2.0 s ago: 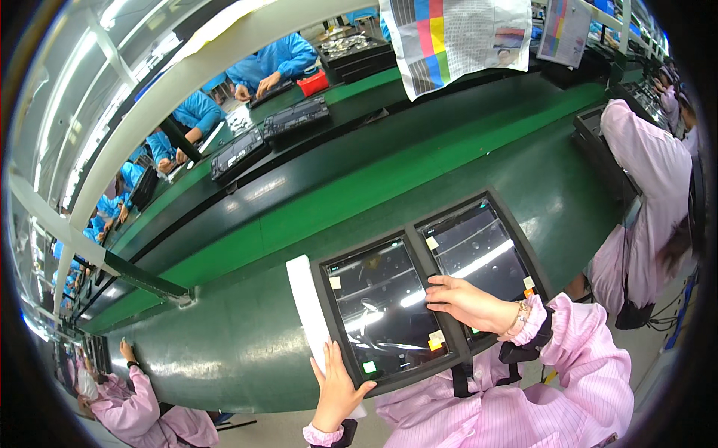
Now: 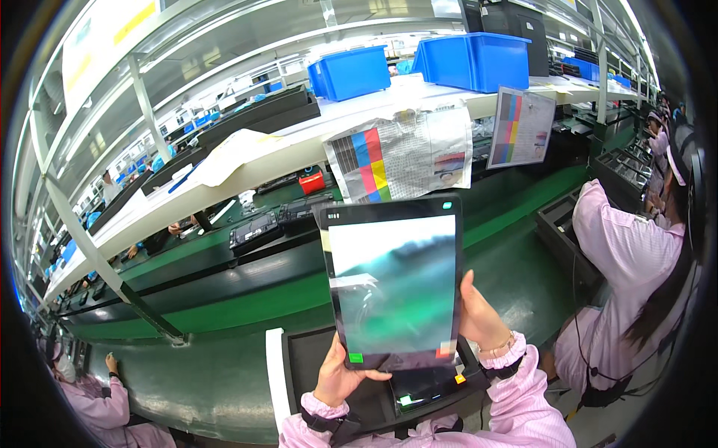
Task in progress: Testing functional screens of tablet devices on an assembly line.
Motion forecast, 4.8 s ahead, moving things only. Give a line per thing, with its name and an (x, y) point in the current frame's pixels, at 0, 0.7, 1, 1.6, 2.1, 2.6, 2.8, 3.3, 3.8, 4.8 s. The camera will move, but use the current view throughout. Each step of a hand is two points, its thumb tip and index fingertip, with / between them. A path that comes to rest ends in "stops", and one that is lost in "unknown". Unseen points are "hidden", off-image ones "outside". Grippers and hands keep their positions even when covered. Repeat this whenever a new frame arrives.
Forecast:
black tablet with protective film: (394, 284) (385, 214) (385, 217) (382, 216) (383, 214) (394, 241) (399, 284) (410, 292) (407, 275) (405, 279)
left hand: (337, 348)/(354, 323) (348, 276)/(335, 239) (363, 289)/(337, 242) (361, 288)/(336, 240) (363, 287)/(338, 238) (367, 301)/(354, 263) (372, 294)/(371, 278) (388, 343)/(385, 325) (387, 368)/(374, 363) (383, 364)/(373, 351)
right hand: (465, 273)/(424, 287) (448, 190)/(409, 194) (442, 192)/(407, 197) (437, 190)/(404, 197) (436, 189)/(405, 195) (449, 216)/(416, 221) (457, 256)/(426, 260) (472, 265)/(441, 279) (481, 249)/(442, 260) (483, 254)/(443, 264)

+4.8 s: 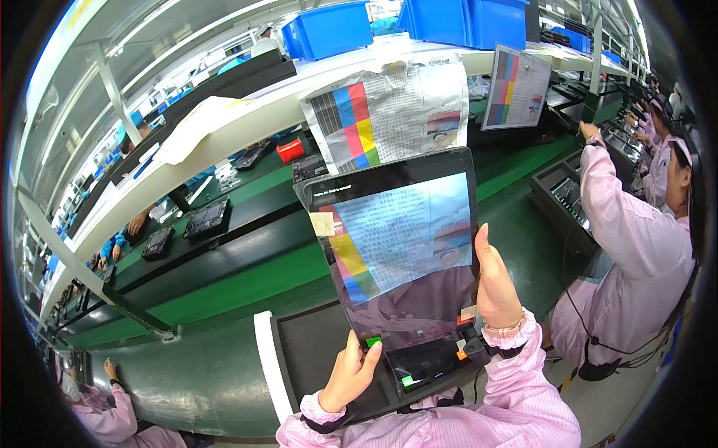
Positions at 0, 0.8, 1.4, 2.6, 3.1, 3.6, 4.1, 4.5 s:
black tablet with protective film: (401, 255) (399, 256) (372, 290) (303, 348) (298, 343) stops
white foam strip: (273, 373) (273, 373) (273, 373) (260, 375) (352, 338) (362, 337) stops
left hand: (381, 348)/(368, 333) (380, 347)/(369, 332) (362, 340)/(347, 316) (291, 410)/(271, 390) (383, 377)/(378, 356) (329, 406)/(308, 388) (317, 413)/(309, 401) (315, 409)/(294, 394)
right hand: (489, 226)/(443, 237) (488, 227)/(441, 239) (459, 256)/(426, 264) (350, 322)/(339, 330) (455, 320)/(451, 328) (454, 339)/(457, 337) (463, 320)/(461, 312) (460, 318)/(463, 310)

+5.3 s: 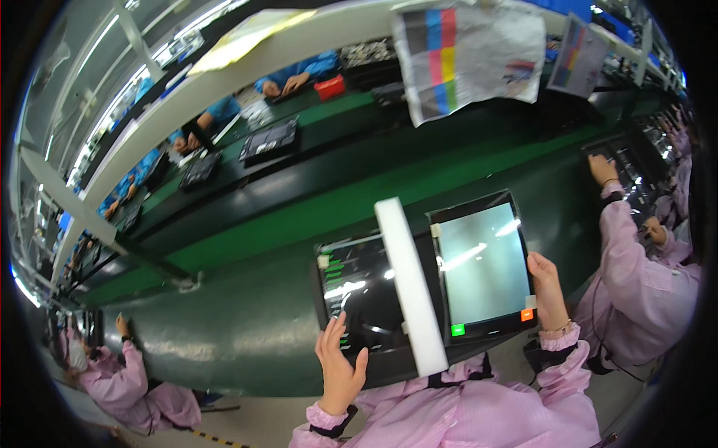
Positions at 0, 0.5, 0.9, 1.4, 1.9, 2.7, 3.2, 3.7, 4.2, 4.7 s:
black tablet with protective film: (484, 268) (472, 217) (471, 212) (458, 217) (472, 125) (457, 120) (453, 111) (452, 116) (452, 116) (463, 139)
left hand: (367, 354)/(345, 331) (539, 269)/(546, 243) (488, 277)/(496, 256) (388, 287)/(398, 255) (429, 192)/(399, 142) (437, 206)/(394, 138) (431, 197)/(392, 139) (436, 200)/(393, 141) (437, 200)/(394, 139) (437, 220)/(399, 158)
right hand: (529, 258)/(517, 261) (513, 253)/(501, 258) (532, 225)/(526, 196) (546, 212)/(500, 214) (535, 112)/(503, 105) (513, 93)/(478, 91) (515, 87)/(478, 91) (511, 87)/(473, 96) (510, 86)/(472, 96) (521, 112)/(486, 118)

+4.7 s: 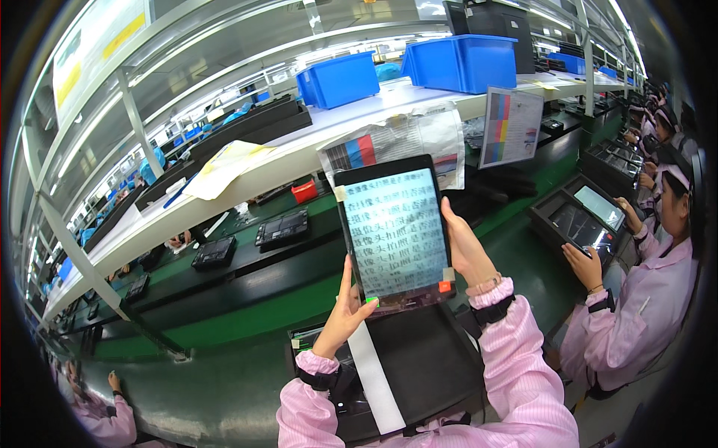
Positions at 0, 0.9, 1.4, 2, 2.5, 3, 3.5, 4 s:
black tablet with protective film: (395, 236) (401, 283) (403, 272) (398, 266) (398, 268) stops
left hand: (379, 303)/(347, 258) (366, 296)/(366, 284) (378, 361)/(370, 340) (380, 355)/(374, 338) stops
right hand: (446, 201)/(418, 213) (469, 251)/(439, 257) (475, 246)/(442, 259) (476, 239)/(440, 251) unknown

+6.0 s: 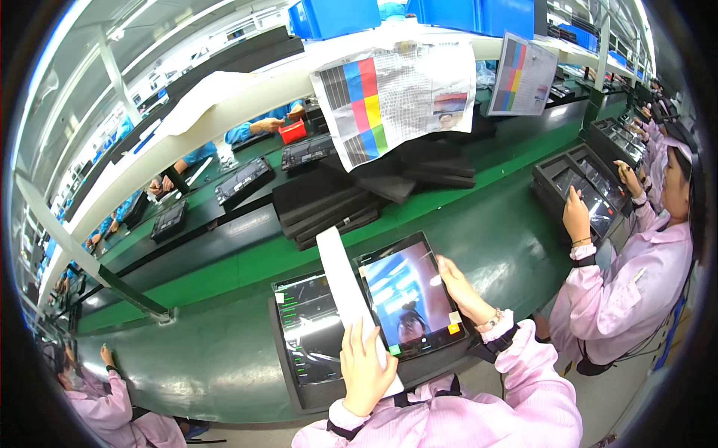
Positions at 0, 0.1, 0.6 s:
white foam strip: (355, 311) (369, 297) (427, 296)
left hand: (388, 359)/(378, 334) (406, 347)/(395, 322) (423, 362)/(417, 337)
right hand: (443, 265)/(437, 261) (449, 280)/(447, 262) (447, 333)/(457, 298)

